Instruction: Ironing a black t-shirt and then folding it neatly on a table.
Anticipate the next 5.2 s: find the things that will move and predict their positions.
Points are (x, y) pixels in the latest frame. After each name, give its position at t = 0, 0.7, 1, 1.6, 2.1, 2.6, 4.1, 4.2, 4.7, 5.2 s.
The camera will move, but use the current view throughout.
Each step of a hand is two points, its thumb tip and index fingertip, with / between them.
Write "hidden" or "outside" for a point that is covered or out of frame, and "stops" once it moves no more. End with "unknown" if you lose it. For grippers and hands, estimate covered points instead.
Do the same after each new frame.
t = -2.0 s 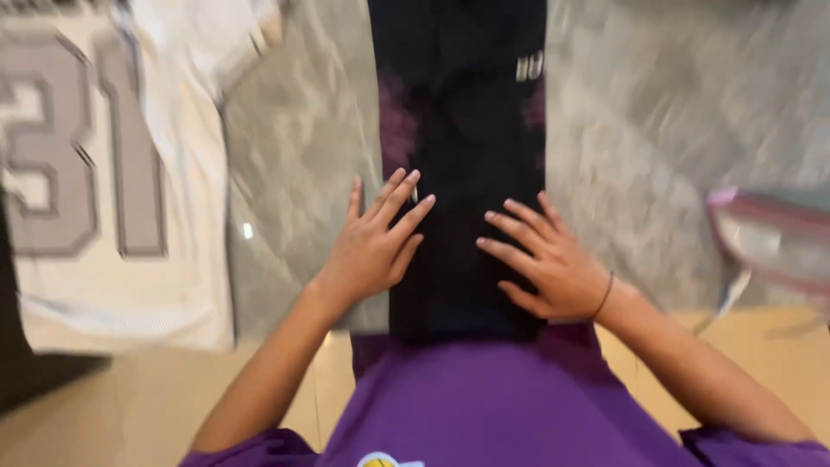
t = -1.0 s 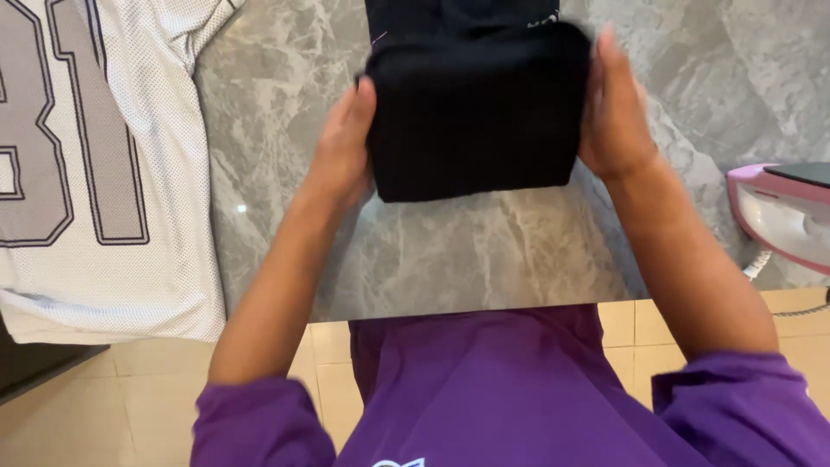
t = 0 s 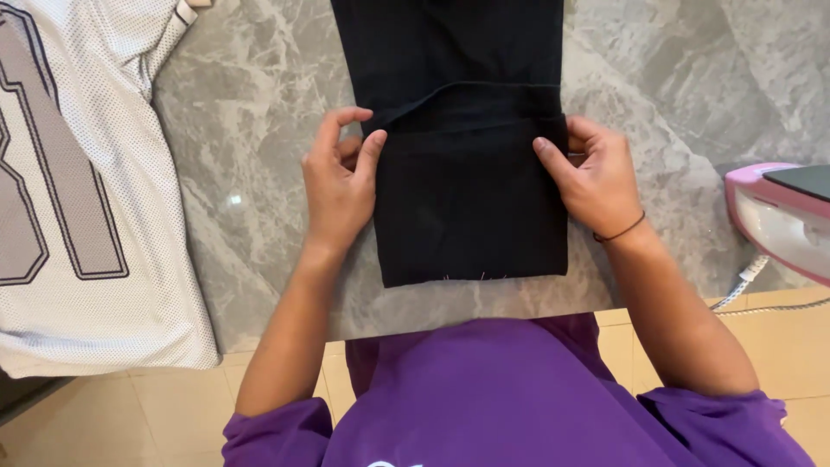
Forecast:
black t-shirt with pink burst print: (464, 130) (460, 126) (460, 126) (460, 126) (460, 126) (460, 126) (457, 174) stops
left hand: (378, 135)/(369, 119) (460, 247)/(436, 182) (423, 242)/(401, 186) (454, 245)/(433, 188) (449, 259)/(435, 200) (420, 287)/(409, 231) (413, 159)/(421, 110) (450, 178)/(452, 122) (435, 188)/(414, 126) (457, 198)/(444, 136)
right hand: (540, 144)/(545, 141) (458, 233)/(466, 166) (499, 220)/(525, 154) (484, 221)/(502, 158) (503, 225)/(518, 165) (515, 277)/(518, 209) (496, 118)/(508, 75) (458, 165)/(461, 98) (491, 184)/(515, 109) (458, 174)/(475, 101)

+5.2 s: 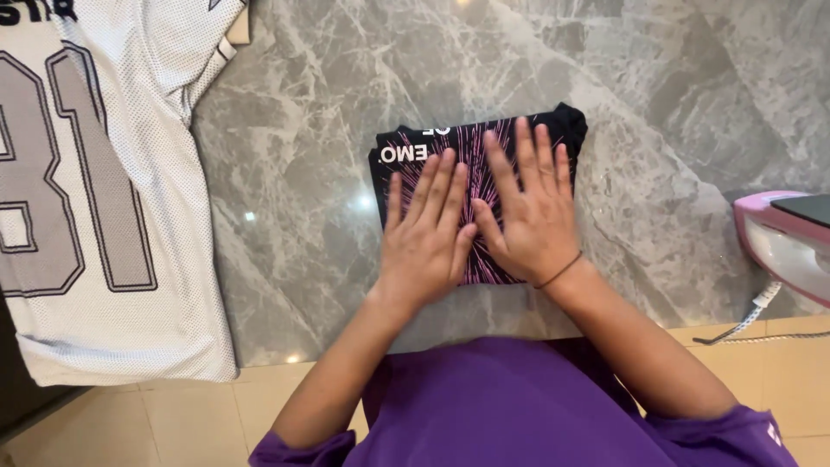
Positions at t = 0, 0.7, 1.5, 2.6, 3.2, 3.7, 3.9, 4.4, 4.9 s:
black t-shirt with pink burst print: (476, 201) (476, 201) (498, 211) (482, 183) stops
left hand: (473, 221)/(461, 162) (408, 219)/(386, 196) (365, 198)/(348, 163) (383, 136)/(359, 109) (484, 254)/(461, 179) (485, 290)/(497, 239) (474, 292)/(486, 257) (471, 280)/(488, 261) (461, 249)/(413, 178)
right hand: (474, 198)/(490, 130) (497, 202)/(508, 169) (632, 181)/(613, 169) (584, 124)/(613, 105) (525, 203)/(543, 135) (520, 204)/(527, 139) (522, 210)/(527, 156) (533, 197)/(515, 148) (529, 211)/(512, 161)

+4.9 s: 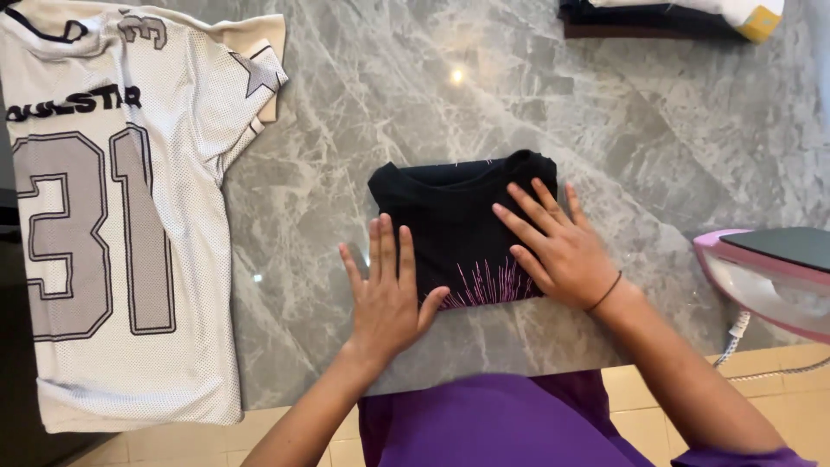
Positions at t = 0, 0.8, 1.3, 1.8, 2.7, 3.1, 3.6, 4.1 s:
black t-shirt with pink burst print: (467, 233) (471, 227) (476, 234) (489, 243) (562, 180) outside outside outside
left hand: (452, 289)/(408, 227) (416, 212)/(378, 197) (416, 203)/(375, 166) (431, 235)/(418, 171) (490, 133)/(490, 97) outside outside outside
right hand: (510, 253)/(492, 212) (526, 194)/(552, 173) (538, 203)/(562, 166) (558, 212)/(566, 181) (662, 141)/(673, 117) outside outside outside

